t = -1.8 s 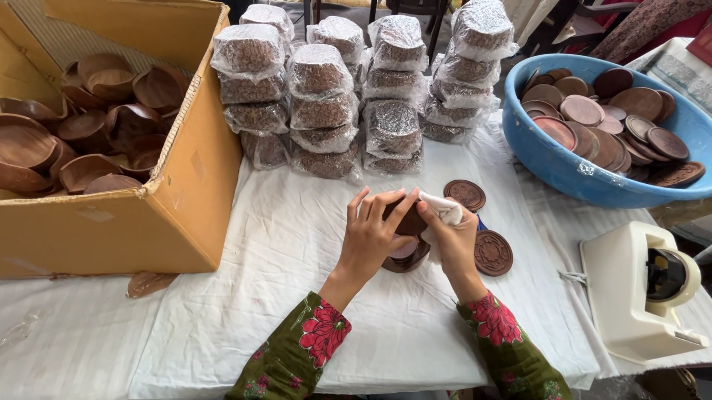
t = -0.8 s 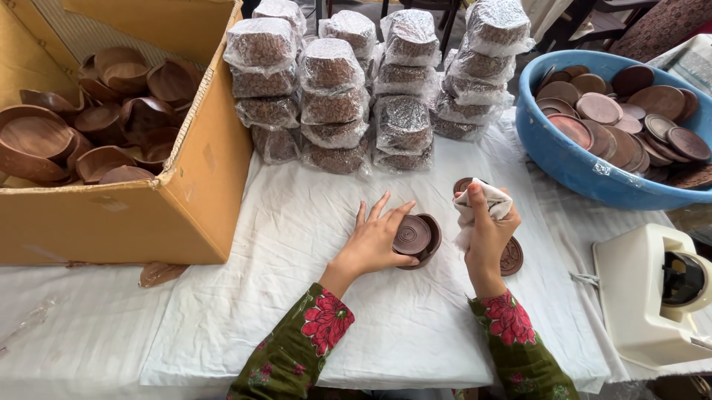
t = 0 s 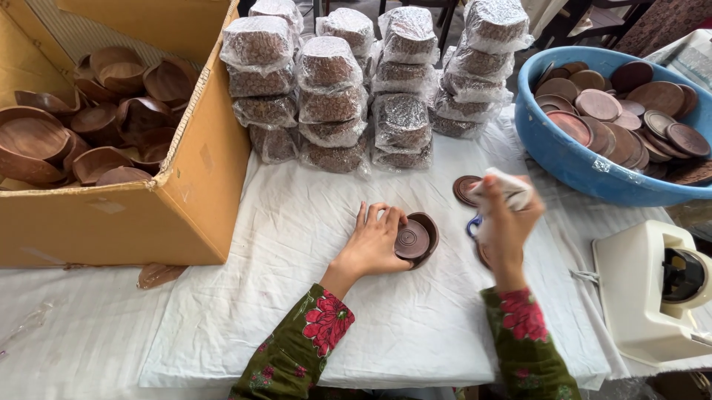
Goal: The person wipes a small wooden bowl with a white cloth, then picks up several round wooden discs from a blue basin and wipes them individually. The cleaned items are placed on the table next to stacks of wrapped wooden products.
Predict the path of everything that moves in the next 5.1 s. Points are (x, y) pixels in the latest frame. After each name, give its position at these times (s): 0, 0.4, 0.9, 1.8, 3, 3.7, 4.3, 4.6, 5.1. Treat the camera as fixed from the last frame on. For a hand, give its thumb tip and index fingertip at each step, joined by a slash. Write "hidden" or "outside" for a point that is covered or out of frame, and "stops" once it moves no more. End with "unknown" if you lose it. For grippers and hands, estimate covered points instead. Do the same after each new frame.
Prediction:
white cloth: (503, 191) (560, 179) (540, 205) (488, 197) (703, 115) (631, 187) (640, 173) (688, 118) (477, 183)
round wooden disc with ring pattern: hidden hidden hidden hidden hidden hidden hidden (672, 111) (432, 192)
carved wooden disc: (485, 253) (485, 253) (503, 227) (469, 186) (562, 112) stops
left hand: (409, 265)/(401, 219) (425, 265)/(406, 197) (414, 232)/(412, 203) (420, 232)/(414, 206) (423, 232)/(420, 208) (424, 232)/(420, 206) (422, 234)/(420, 210) (424, 227)/(422, 205) (376, 179)/(405, 163)
right hand: (493, 178)/(492, 179) (545, 168)/(556, 168) (510, 220)/(518, 210) (458, 203)/(483, 187) (680, 124)/outside (632, 188)/(640, 194) (620, 179)/(638, 181) (681, 127)/(689, 120) (453, 182)/(450, 171)

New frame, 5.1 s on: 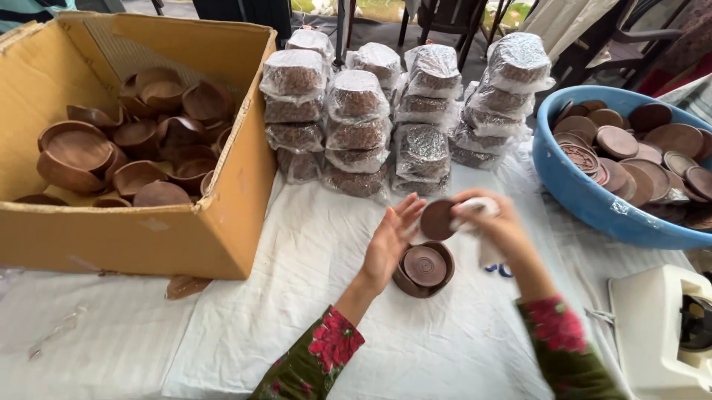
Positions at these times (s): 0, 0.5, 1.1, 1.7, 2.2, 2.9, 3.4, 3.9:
white cloth: (481, 213) (426, 210) (395, 232) (388, 230) (441, 226) (490, 208) (484, 209) (483, 209)
round wooden disc with ring pattern: (438, 220) (405, 235) (379, 228) (379, 230) (405, 213) (413, 253) stops
left hand: (387, 208)/(414, 194) (389, 209)/(422, 199) (348, 201)/(383, 189) (363, 204)/(396, 187) (391, 212)/(394, 186) (422, 265)/(419, 243) (417, 280)/(414, 226) (411, 284)/(415, 222)
right hand: (458, 212)/(455, 201) (418, 220)/(435, 195) (383, 248)/(373, 220) (377, 248)/(382, 207) (419, 221)/(422, 212) (482, 191)/(488, 200) (467, 193)/(479, 201) (466, 194)/(477, 202)

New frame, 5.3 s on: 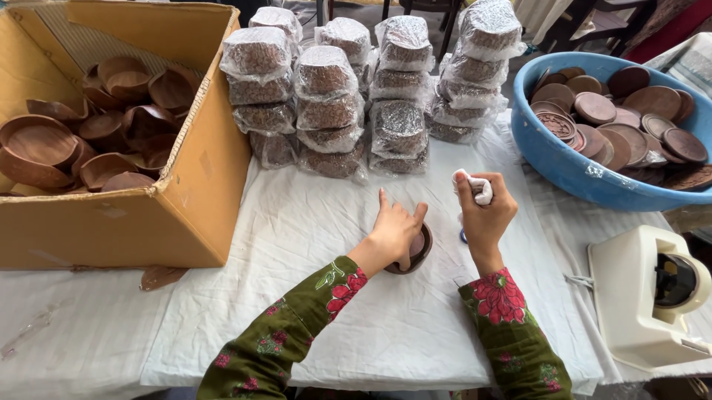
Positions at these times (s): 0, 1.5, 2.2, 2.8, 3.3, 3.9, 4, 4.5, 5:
white cloth: (476, 189) (482, 189) (482, 190) (485, 188) (481, 188) (512, 211) stops
round wooden disc with ring pattern: (415, 241) (415, 241) (415, 241) (415, 241) (415, 241) (415, 241) (415, 241) (401, 236) (399, 237)
left hand: (400, 267)/(416, 204) (400, 268)/(413, 205) (397, 265)/(413, 200) (417, 265)/(415, 195) (373, 204)/(367, 197) (370, 206)/(368, 202) (370, 206)/(369, 203) (384, 278)/(385, 210) (392, 282)/(388, 206)
right hand: (459, 175)/(471, 183) (460, 174)/(471, 182) (459, 174)/(471, 182) (461, 173)/(472, 181) (460, 174)/(472, 182) (478, 200)/(503, 187) (475, 198)/(498, 186) (428, 254)/(416, 206) (417, 275)/(401, 216)

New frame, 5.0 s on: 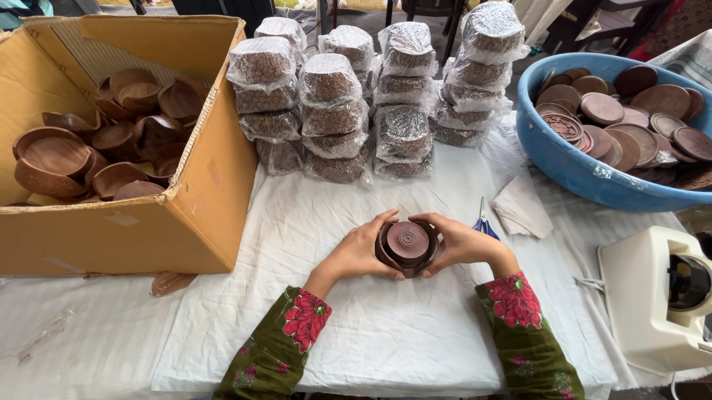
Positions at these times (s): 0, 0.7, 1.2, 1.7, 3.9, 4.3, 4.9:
left hand: (401, 283)/(395, 207) (401, 248)/(389, 199) (386, 228)/(384, 197) (390, 228)/(387, 199) (411, 251)/(403, 211) (409, 246)/(407, 215) (407, 283)/(399, 209)
right hand: (426, 276)/(409, 217) (436, 254)/(431, 197) (563, 388)/(526, 371) outside unknown

